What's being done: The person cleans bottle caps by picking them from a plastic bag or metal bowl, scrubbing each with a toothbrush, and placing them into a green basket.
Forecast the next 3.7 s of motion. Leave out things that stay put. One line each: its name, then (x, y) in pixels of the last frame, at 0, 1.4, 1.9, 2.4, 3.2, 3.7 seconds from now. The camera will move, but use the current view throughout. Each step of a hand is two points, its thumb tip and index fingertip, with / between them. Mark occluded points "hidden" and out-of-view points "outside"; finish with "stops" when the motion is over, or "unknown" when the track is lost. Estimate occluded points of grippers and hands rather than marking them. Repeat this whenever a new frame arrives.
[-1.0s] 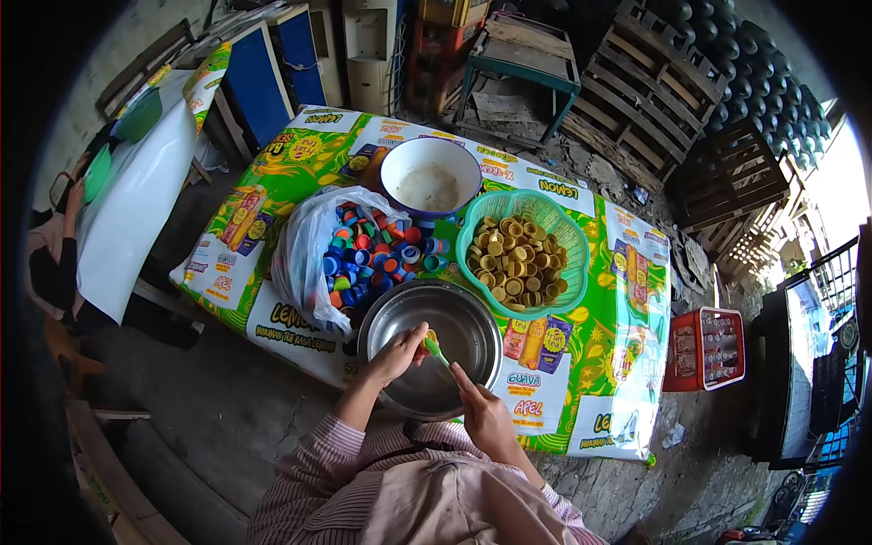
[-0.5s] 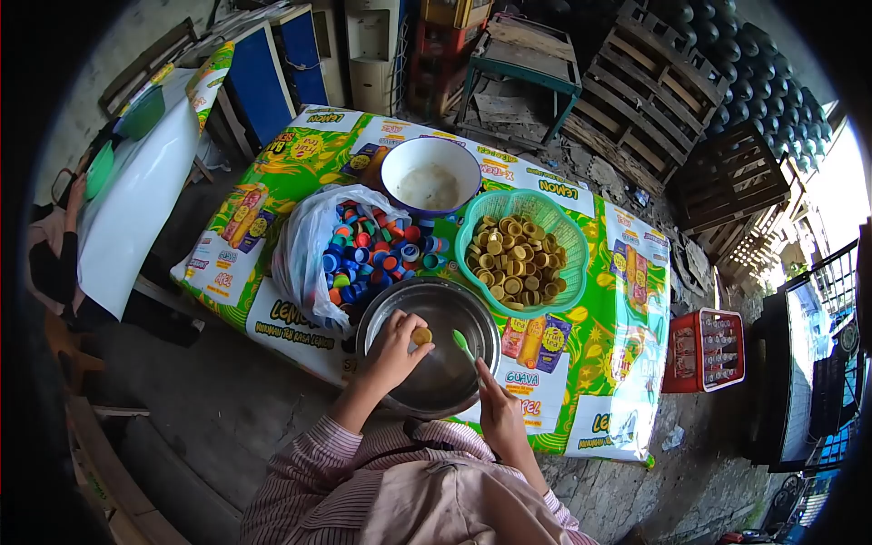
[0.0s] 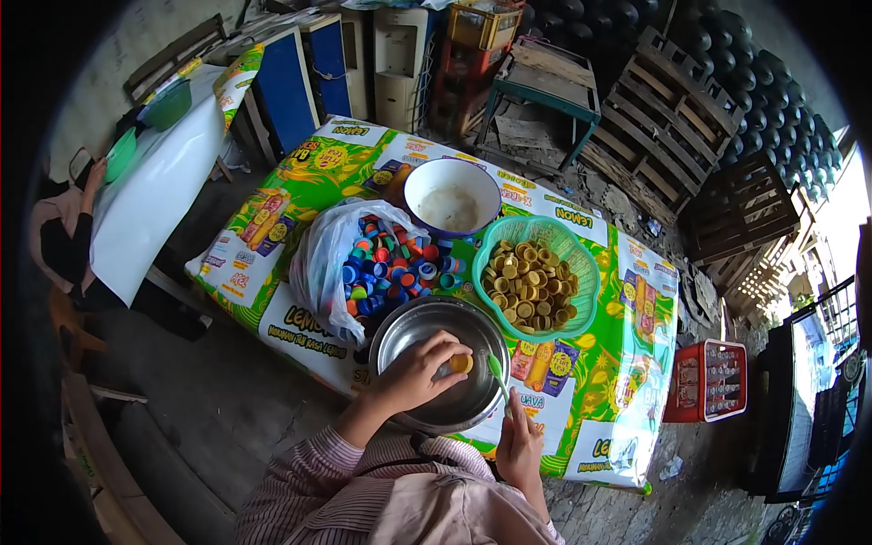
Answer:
green toothbrush: (501, 381) (466, 375) (476, 391) (491, 386) (500, 389) (472, 376)
gold bottle cap: (461, 362) (440, 373) (445, 398) (436, 390) hidden hidden
left hand: (466, 378)/(467, 353) (436, 375)/(443, 369) (453, 404)/(447, 387) (444, 396)/(436, 382) (453, 362)/(436, 328) (375, 241)/(377, 241)
right hand: (510, 421)/(514, 388) (488, 413)/(479, 385) (503, 418)/(493, 394) (514, 420)/(507, 392) (518, 428)/(516, 401) (480, 418)/(485, 390)

